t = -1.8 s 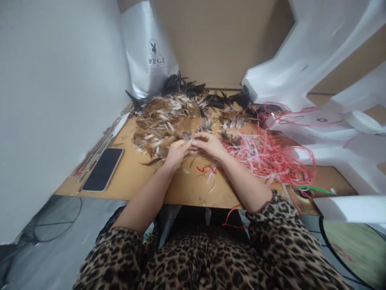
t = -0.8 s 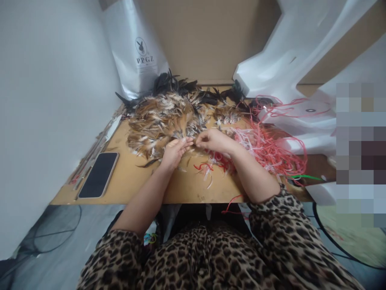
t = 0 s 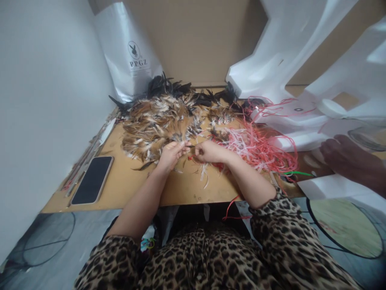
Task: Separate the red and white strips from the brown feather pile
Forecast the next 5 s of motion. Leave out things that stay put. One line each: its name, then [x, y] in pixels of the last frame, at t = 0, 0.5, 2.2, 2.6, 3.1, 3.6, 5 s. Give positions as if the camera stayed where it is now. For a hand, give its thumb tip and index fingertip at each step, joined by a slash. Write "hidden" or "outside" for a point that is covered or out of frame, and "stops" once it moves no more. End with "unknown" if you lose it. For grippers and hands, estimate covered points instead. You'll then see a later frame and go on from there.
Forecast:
brown feather bundle: [181, 132] [180, 133] [174, 129] [181, 136] [181, 137] [182, 137] [203, 149]
short red strip: [191, 157] [193, 148] [181, 149] [189, 150] [191, 150] [192, 148] [196, 157]
left hand: [185, 143]/[187, 143] [183, 144]/[185, 143] [178, 143]/[180, 141] [187, 145]/[188, 147] [187, 149]/[190, 148] [187, 149]/[190, 149] [199, 158]/[197, 160]
right hand: [200, 158]/[199, 159] [195, 148]/[198, 146] [208, 154]/[208, 154] [189, 153]/[192, 152] [192, 148]/[195, 148] [197, 146]/[197, 147] [197, 150]/[197, 151]

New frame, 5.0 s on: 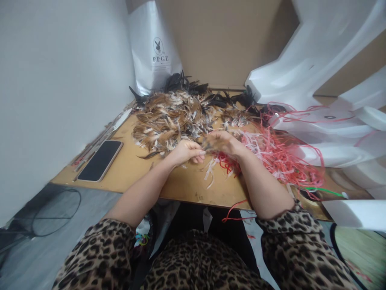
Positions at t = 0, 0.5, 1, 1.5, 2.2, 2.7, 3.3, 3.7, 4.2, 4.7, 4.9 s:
brown feather bundle: [212, 144] [199, 131] [215, 149] [202, 131] [216, 141] [206, 131] [194, 133] stops
short red strip: [204, 151] [196, 144] [204, 150] [197, 144] [204, 151] [200, 146] [200, 144] [204, 145] [202, 149] [201, 149] [200, 146]
left hand: [206, 152]/[203, 155] [196, 141]/[195, 143] [205, 153]/[205, 155] [198, 142]/[197, 143] [204, 154]/[204, 155] [200, 147]/[199, 148] [200, 145]/[199, 148] [202, 144]/[202, 146] [202, 147]/[201, 150] stops

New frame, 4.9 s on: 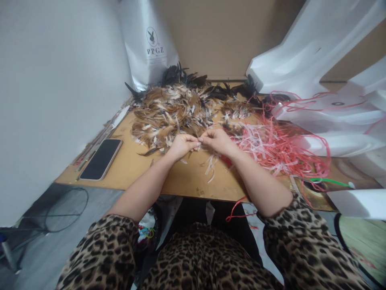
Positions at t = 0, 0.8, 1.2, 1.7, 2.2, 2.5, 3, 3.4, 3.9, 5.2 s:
brown feather bundle: [195, 129] [196, 129] [194, 130] [195, 129] [196, 130] [196, 130] [196, 130] [196, 129] [198, 130] [200, 121]
left hand: [202, 144]/[200, 144] [201, 143]/[199, 142] [198, 144]/[197, 141] [201, 146]/[198, 142] [198, 145]/[199, 142] [197, 145]/[200, 142] [197, 144]/[198, 143] [197, 144]/[197, 143] [196, 143]/[194, 143] [198, 139]/[196, 135]
right hand: [199, 139]/[201, 143] [203, 141]/[202, 142] [201, 145]/[200, 146] [202, 142]/[198, 143] [200, 144]/[199, 146] [199, 144]/[198, 146] [201, 145]/[200, 146] [203, 145]/[202, 145] [205, 144]/[205, 144] [202, 130]/[205, 134]

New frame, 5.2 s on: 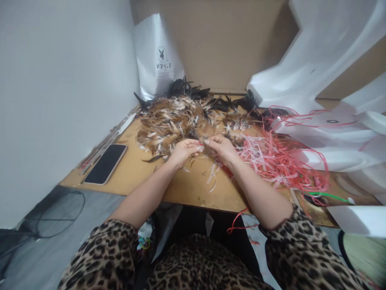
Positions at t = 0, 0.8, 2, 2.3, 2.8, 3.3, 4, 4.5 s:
brown feather bundle: [203, 132] [205, 134] [206, 134] [208, 132] [210, 128] [243, 110] [237, 118] [235, 122]
left hand: [202, 148]/[199, 144] [204, 149]/[202, 150] [203, 147]/[199, 148] [207, 147]/[203, 146] [209, 144]/[205, 144] [204, 141]/[203, 144] [202, 142]/[202, 144] [195, 135]/[196, 137]
right hand: [205, 140]/[208, 144] [203, 143]/[207, 147] [203, 144]/[205, 148] [207, 141]/[209, 145] [208, 139]/[210, 143] [246, 112]/[247, 117] [242, 124]/[242, 126] [243, 113]/[244, 112]

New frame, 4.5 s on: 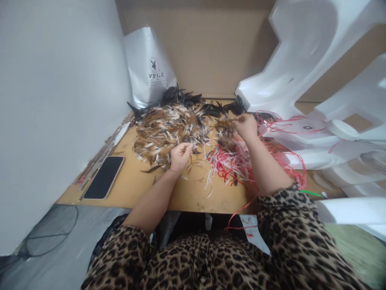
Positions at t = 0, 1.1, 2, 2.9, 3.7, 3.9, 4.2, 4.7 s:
brown and white feather bunch: hidden [174, 137] [188, 141] [193, 143] [194, 142] stops
left hand: [192, 147]/[193, 148] [173, 138]/[180, 144] [185, 142]/[188, 148] [191, 153]/[192, 152] [189, 150]/[191, 149] [190, 151]/[192, 150] [192, 153]/[192, 151] [194, 156]/[194, 154]
right hand: [234, 122]/[235, 121] [180, 168]/[181, 169] [196, 150]/[198, 148] [200, 144]/[201, 140] [191, 150]/[191, 148] [194, 148]/[195, 146] stops

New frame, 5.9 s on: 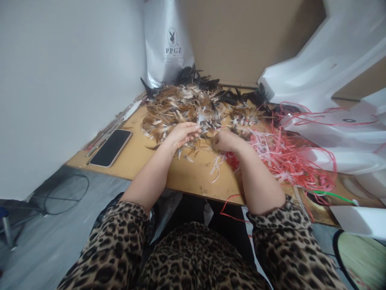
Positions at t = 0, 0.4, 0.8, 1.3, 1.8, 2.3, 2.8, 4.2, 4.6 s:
right hand: [214, 147]/[216, 147] [211, 127]/[211, 129] [204, 126]/[205, 127] [204, 125]/[205, 127] [207, 124]/[207, 126] [206, 122]/[208, 122] [207, 122]/[208, 123] [207, 136]/[208, 136] [208, 145]/[207, 146]

